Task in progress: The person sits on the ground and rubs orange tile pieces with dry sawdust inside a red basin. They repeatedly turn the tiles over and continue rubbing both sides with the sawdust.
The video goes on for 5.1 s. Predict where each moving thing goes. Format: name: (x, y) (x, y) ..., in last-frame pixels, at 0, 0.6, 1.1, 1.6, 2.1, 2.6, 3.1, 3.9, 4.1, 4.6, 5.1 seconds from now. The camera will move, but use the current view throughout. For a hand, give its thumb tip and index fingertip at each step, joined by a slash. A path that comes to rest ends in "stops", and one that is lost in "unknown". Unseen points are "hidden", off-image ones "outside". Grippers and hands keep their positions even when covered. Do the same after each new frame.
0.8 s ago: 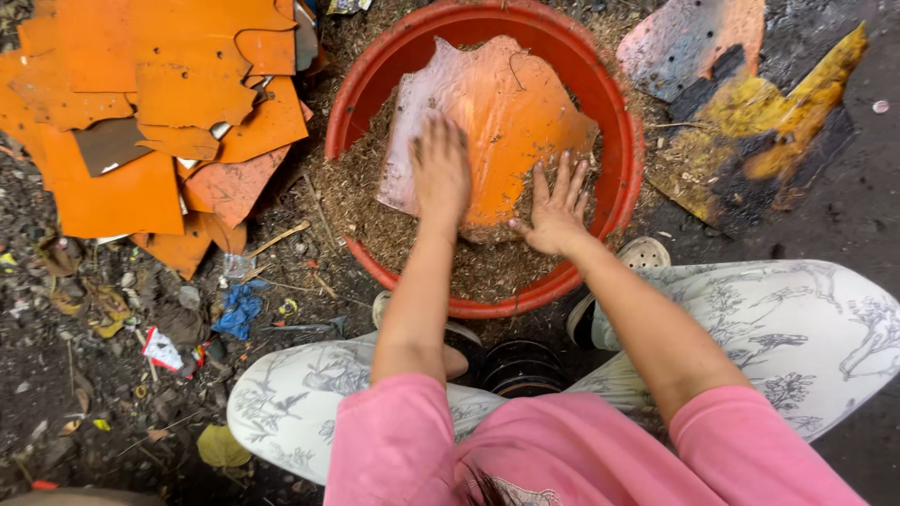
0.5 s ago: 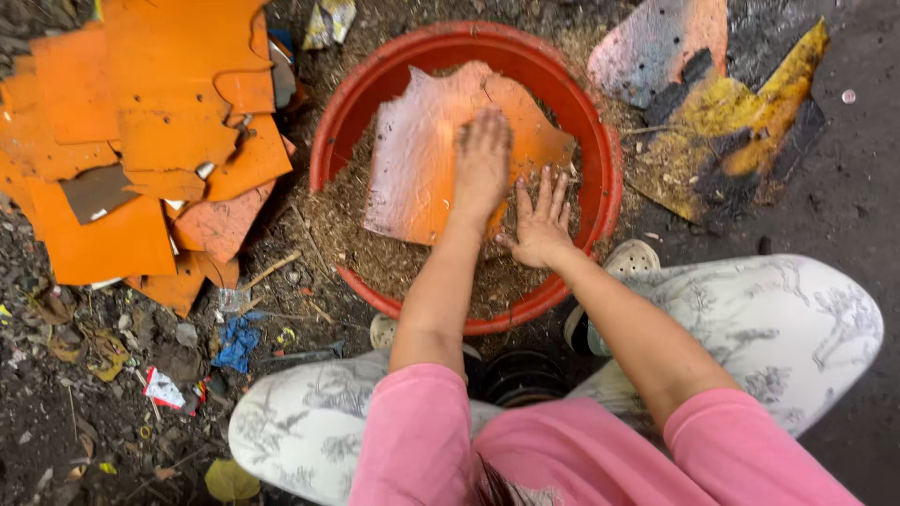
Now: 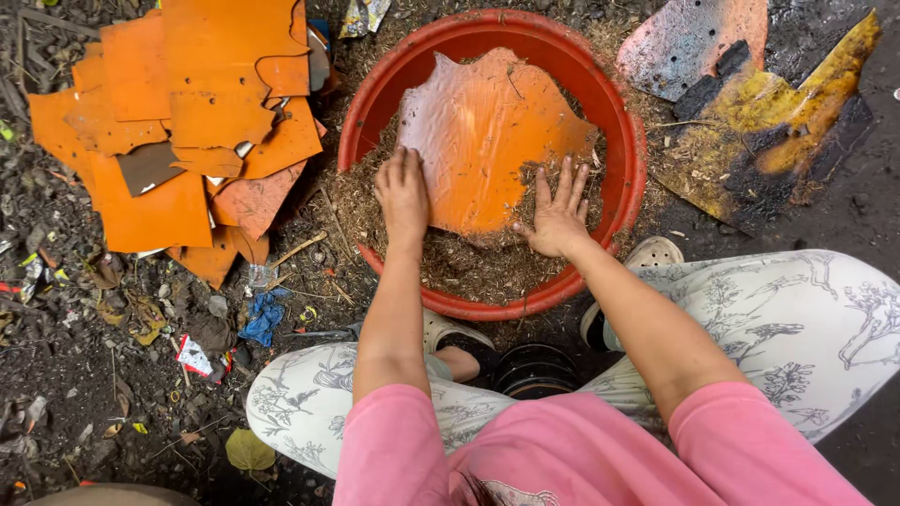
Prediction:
orange tile piece with a pale edge: (489, 138) (493, 138) (491, 140) (486, 148) (491, 150) (490, 152) (497, 151) (511, 149) (506, 141) (505, 148) (507, 150)
left hand: (417, 172)/(414, 146) (384, 140)/(396, 127) (491, 152)/(480, 116) (463, 157)/(449, 130) (479, 194)/(475, 164) (476, 189)/(469, 159) (474, 170)/(464, 139) (461, 160)/(437, 134) (552, 211)/(538, 174) (509, 190)/(499, 157) (522, 100)/(501, 64)
right hand: (516, 228)/(543, 168) (516, 223)/(543, 164) (514, 228)/(543, 167) (517, 228)/(543, 165) (510, 194)/(520, 155) (545, 168)/(574, 124) (595, 126)/(607, 133) (609, 153)/(611, 167) (611, 157)/(614, 170) (546, 185)/(556, 145) (541, 180)/(553, 143)

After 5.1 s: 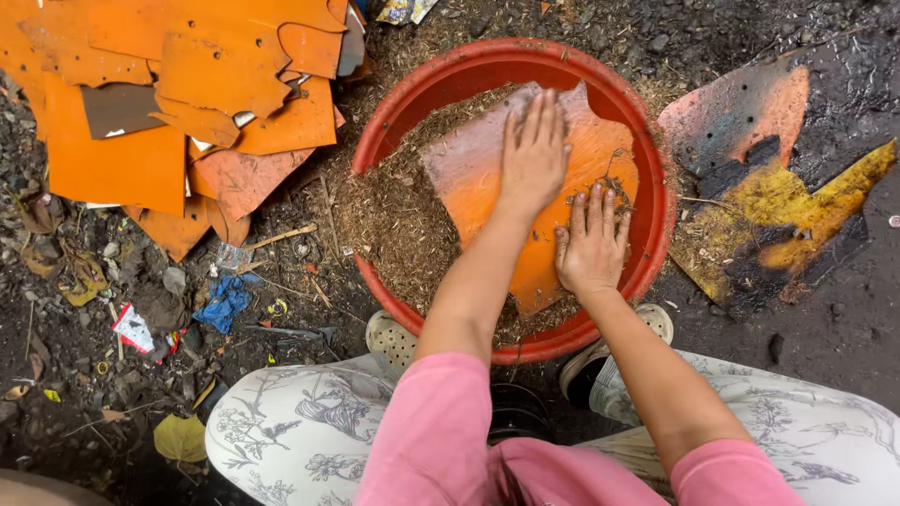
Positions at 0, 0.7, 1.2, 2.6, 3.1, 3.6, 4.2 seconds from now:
orange tile piece with a pale edge: (534, 188) (535, 188) (537, 186) (531, 180) (539, 189) (540, 208) (542, 206)
left hand: (564, 143)/(551, 101) (498, 211)/(478, 175) (535, 248)/(519, 209) (563, 224)/(558, 183) (491, 219)/(439, 193) (486, 223)/(450, 214) (483, 210)/(448, 194)
right hand: (561, 227)/(581, 192) (562, 233)/(580, 198) (565, 233)/(584, 199) (566, 232)/(582, 197) (500, 237)/(501, 203) (520, 106)/(536, 66) (574, 98)/(590, 52)

